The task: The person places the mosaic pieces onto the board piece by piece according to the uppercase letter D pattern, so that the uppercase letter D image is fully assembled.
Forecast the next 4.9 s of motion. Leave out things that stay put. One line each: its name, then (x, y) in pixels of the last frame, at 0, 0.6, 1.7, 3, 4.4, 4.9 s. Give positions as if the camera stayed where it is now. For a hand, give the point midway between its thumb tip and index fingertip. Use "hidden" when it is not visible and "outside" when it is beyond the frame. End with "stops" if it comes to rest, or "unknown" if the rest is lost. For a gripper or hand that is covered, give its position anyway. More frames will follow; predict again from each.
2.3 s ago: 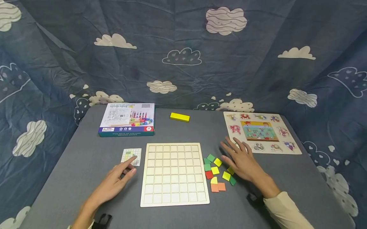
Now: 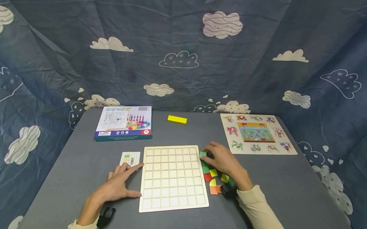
green square tile: (203, 155) (188, 154) (162, 156) (157, 158) stops
right hand: (206, 155) (192, 155) (166, 156) (163, 158) (183, 162) (199, 164)

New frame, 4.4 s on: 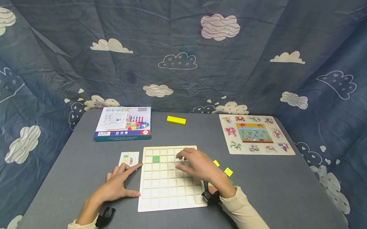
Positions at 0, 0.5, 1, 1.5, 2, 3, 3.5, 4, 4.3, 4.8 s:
green square tile: hidden hidden (204, 169) (204, 169) (205, 169) (205, 169) (205, 168) (204, 164) (199, 163) (188, 159)
right hand: (182, 162) (198, 164) (207, 168) (208, 169) (209, 169) (210, 169) (209, 169) (208, 165) (204, 163) (192, 160)

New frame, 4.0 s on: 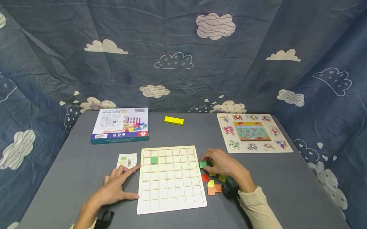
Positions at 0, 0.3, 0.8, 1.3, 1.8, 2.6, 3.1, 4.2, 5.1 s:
green square tile: (203, 164) (198, 163) (187, 159) (177, 158) (169, 157) (163, 159) stops
right hand: (207, 165) (202, 163) (191, 160) (181, 157) (173, 156) (166, 159) (167, 160) (176, 158) (210, 159)

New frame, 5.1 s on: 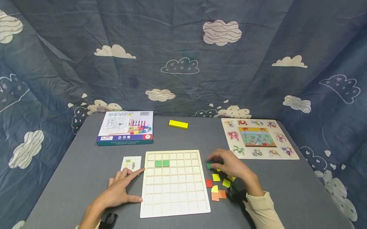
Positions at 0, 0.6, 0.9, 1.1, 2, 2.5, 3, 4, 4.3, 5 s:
yellow square tile: (219, 167) (219, 167) (219, 167) (219, 167) (218, 167) (218, 167) (218, 167) (218, 167) (218, 166) (209, 159)
right hand: (214, 163) (221, 166) (221, 167) (222, 167) (221, 168) (222, 168) (221, 168) (221, 168) (221, 166) (212, 161)

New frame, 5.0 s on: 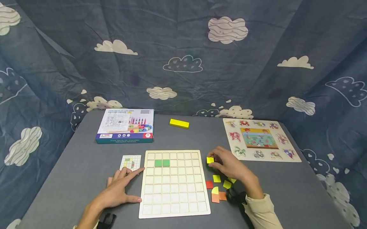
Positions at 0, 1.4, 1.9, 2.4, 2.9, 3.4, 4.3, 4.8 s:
yellow square tile: (210, 160) (183, 160) (177, 161) stops
left hand: (150, 182) (150, 183) (151, 183) (150, 183) (150, 183) (150, 183) (150, 183) (142, 173)
right hand: (213, 162) (185, 161) (181, 161) (177, 163) (177, 163) (177, 163) stops

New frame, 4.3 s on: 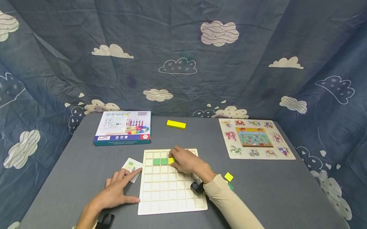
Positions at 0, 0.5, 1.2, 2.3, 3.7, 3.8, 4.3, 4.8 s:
yellow square tile: (229, 177) (229, 177) (229, 177) hidden (229, 176) (228, 176) (226, 172) (220, 167)
left hand: (148, 183) (140, 173) (139, 168) (152, 185) stops
right hand: (175, 161) (175, 160) (176, 161) (213, 170) (232, 176) (232, 176) (231, 173) (225, 167)

